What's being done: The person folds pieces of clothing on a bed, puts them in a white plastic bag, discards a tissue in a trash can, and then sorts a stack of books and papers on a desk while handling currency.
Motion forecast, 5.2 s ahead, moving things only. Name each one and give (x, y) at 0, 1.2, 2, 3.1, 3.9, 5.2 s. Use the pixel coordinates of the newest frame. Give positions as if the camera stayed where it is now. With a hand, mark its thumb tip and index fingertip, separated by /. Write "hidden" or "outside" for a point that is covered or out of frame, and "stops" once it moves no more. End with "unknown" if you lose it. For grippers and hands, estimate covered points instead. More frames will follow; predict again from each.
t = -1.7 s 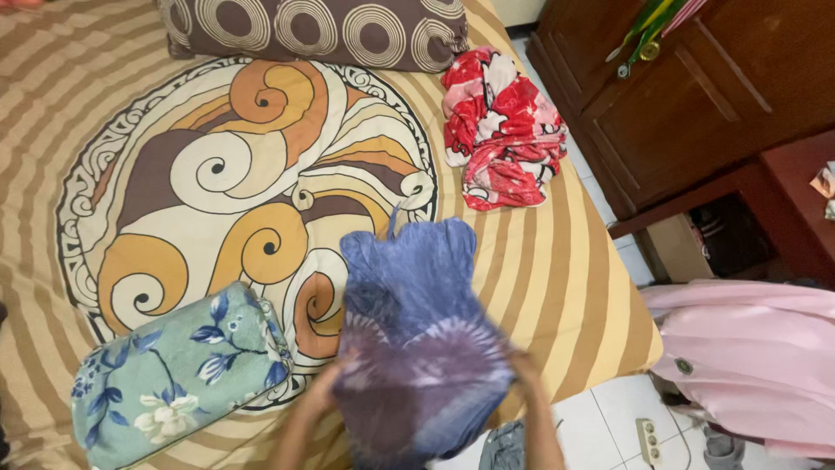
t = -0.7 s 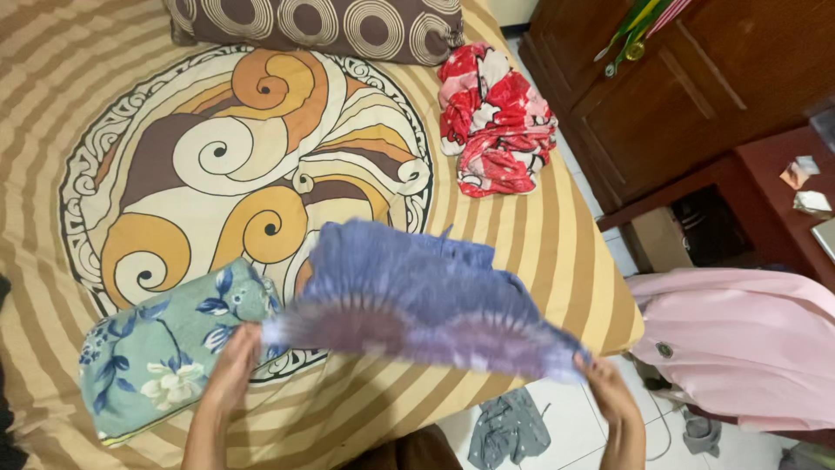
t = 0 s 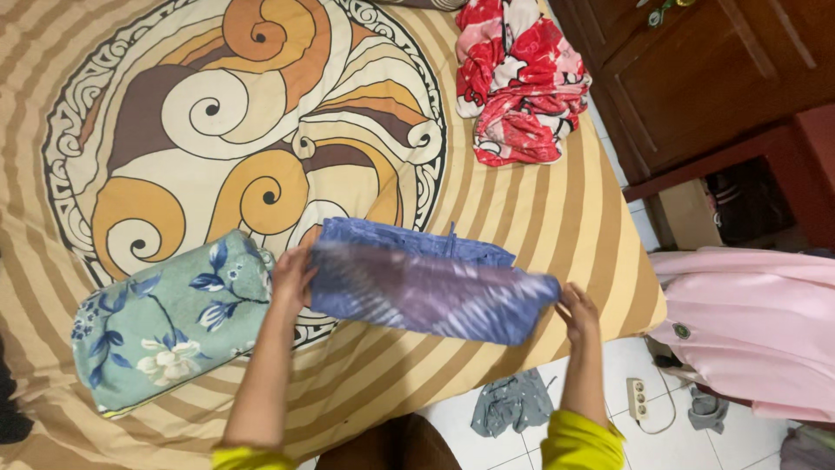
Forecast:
blue and purple tie-dye garment: (428, 285) (375, 277) (469, 326) outside outside outside
left hand: (301, 250)/(304, 249) (343, 283)/(319, 287) (429, 353)/(427, 349) outside outside outside
right hand: (560, 282)/(564, 277) (396, 334)/(403, 309) (482, 371)/(485, 358) outside outside outside

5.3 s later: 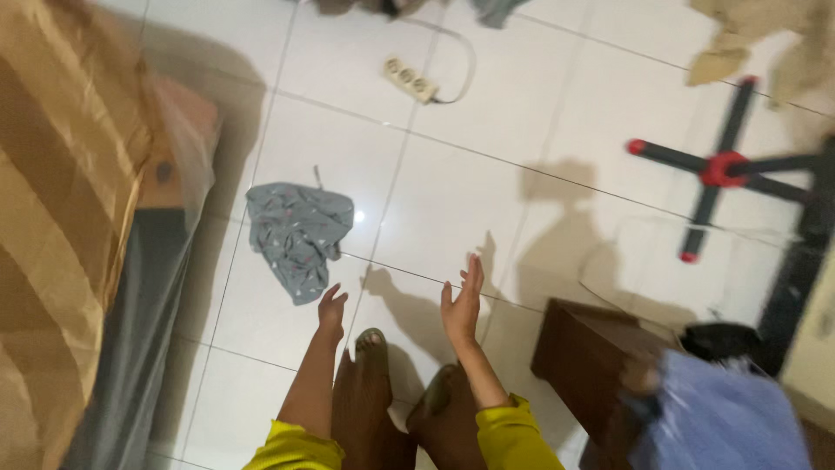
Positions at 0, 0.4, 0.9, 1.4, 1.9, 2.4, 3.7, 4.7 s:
grey patterned garment: (299, 235) (299, 235) (318, 236) (481, 339) (615, 467) (672, 402) outside (664, 410)
left hand: (348, 290)/(341, 279) (341, 253)/(331, 243) (363, 256)/(364, 251) (455, 414)/(459, 402) (569, 347)/(571, 348) (630, 279)/(638, 233) outside (681, 445)/(698, 465)
right hand: (446, 285)/(474, 256) (401, 251)/(414, 222) (401, 262)/(402, 257) (487, 313)/(485, 304) outside outside outside outside

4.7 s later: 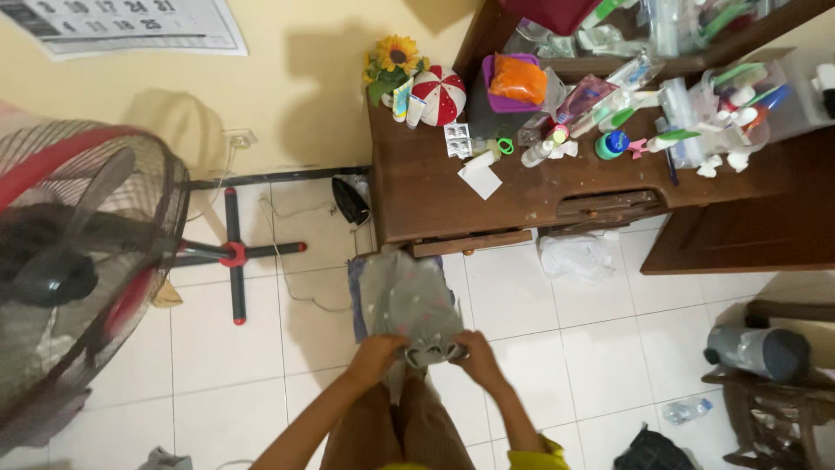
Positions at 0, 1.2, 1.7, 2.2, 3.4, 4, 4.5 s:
grey patterned garment: (410, 307) (340, 294) (340, 294) hidden hidden hidden hidden
white plastic bag: (577, 256) (577, 256) (577, 256) (577, 256) (660, 413) outside outside
left hand: (399, 355)/(408, 341) (482, 320)/(489, 294) (544, 330)/(548, 313) (625, 324)/(629, 311) (633, 383)/(630, 384) outside outside
right hand: (449, 359)/(449, 341) (513, 341)/(526, 326) (572, 374)/(584, 375) (624, 374)/(630, 384) (663, 421)/(657, 425) outside outside

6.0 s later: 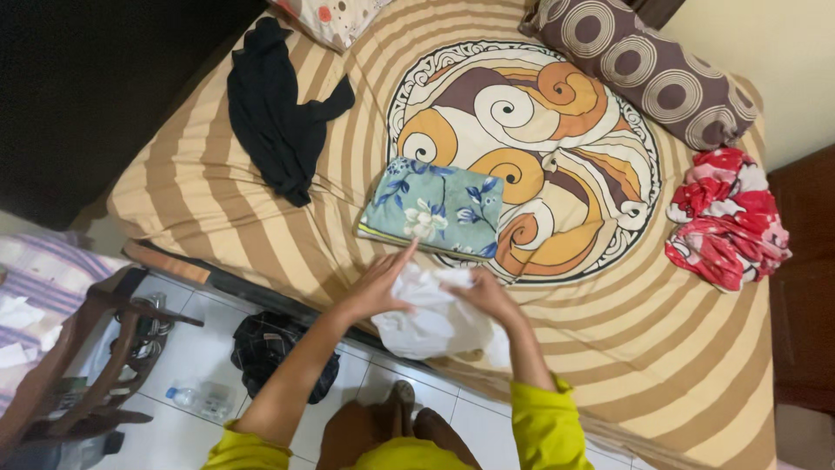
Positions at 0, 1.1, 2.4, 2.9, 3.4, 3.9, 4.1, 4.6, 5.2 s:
white plastic bag: (437, 317) (448, 247) (438, 220) (442, 239) (438, 234) (440, 236) (438, 236) (439, 234) (435, 222)
left hand: (412, 309)/(417, 241) (384, 236)/(387, 212) (354, 236)/(362, 226) (371, 256)/(385, 245) (370, 233)/(370, 216) (409, 230)/(408, 211) (400, 230)/(402, 212) (384, 253)/(406, 230) (386, 213)/(369, 198)
right hand: (443, 291)/(446, 285) (443, 323)/(468, 293) (497, 241)/(490, 218) (490, 279)/(480, 266) (490, 234)/(499, 232) (445, 232)/(445, 211) (467, 229)/(473, 208) (485, 266)/(473, 256) (488, 209)/(500, 203)

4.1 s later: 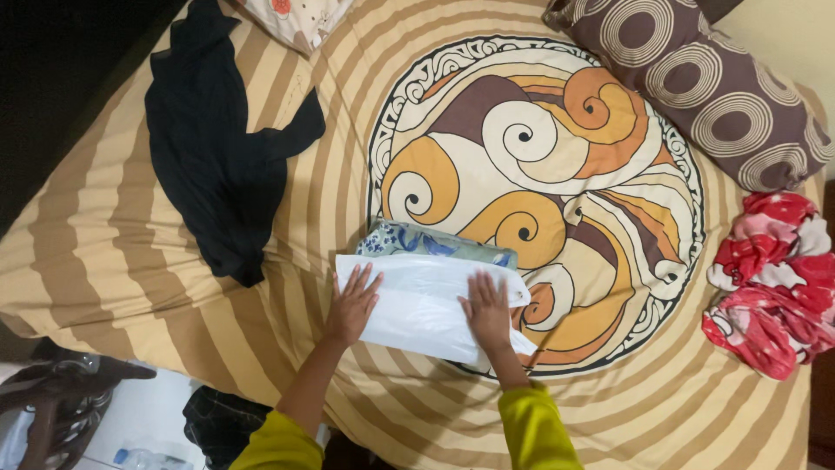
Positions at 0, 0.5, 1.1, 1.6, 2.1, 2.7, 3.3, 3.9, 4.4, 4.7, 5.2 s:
white plastic bag: (424, 307) (426, 306) (422, 281) (443, 289) (418, 283) (389, 365) (390, 373) (381, 372) (398, 359) (395, 358) (409, 342)
left hand: (377, 298)/(381, 275) (353, 335)/(383, 308) (363, 266)/(343, 245) (367, 271)/(350, 255) (400, 298)/(409, 256) (400, 361)/(415, 333) (410, 372)/(426, 342) (413, 330)/(408, 308) (425, 311)/(432, 309) (425, 289)/(432, 285) (427, 283)/(438, 291)
right hand: (460, 301)/(470, 275) (479, 347)/(465, 331) (488, 275)/(504, 267) (408, 303)/(397, 264) (440, 288)/(440, 267) (462, 305)/(458, 298) (470, 304)/(467, 297) (482, 342)/(467, 330) (462, 304)/(478, 278) (466, 337)/(446, 314) (445, 307)/(467, 283)

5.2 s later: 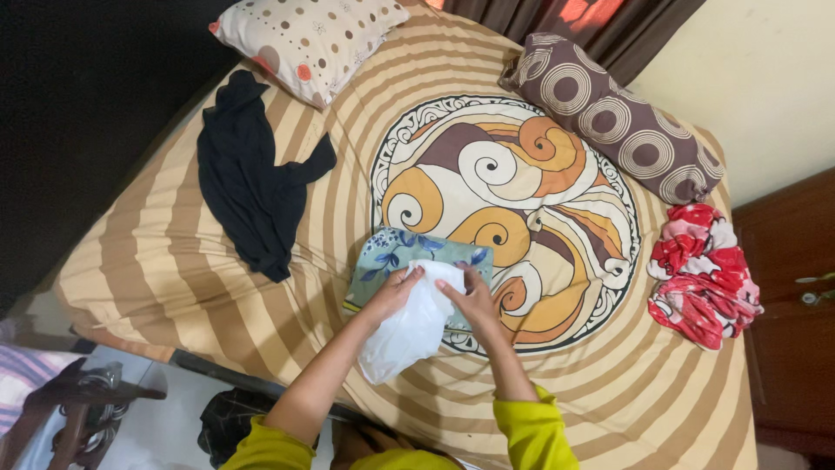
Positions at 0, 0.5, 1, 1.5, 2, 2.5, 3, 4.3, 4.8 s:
white plastic bag: (411, 321) (423, 339) (418, 329) (421, 324) (415, 321) (420, 317) (418, 307) (384, 282) (353, 290)
left hand: (422, 270)/(432, 279) (435, 310)/(440, 291) (426, 279)/(436, 273) (415, 271)/(430, 263) (422, 308)/(428, 265) (417, 300)/(427, 280) (418, 292)/(422, 267) (375, 285)/(367, 267) (352, 290)/(348, 282)
right hand: (439, 284)/(455, 265) (454, 274)/(464, 264) (434, 290)/(435, 267) (448, 290)/(438, 274) (441, 296)/(442, 279) (453, 295)/(448, 287) (452, 283)/(444, 258) (393, 301)/(403, 282) (362, 307)/(365, 301)

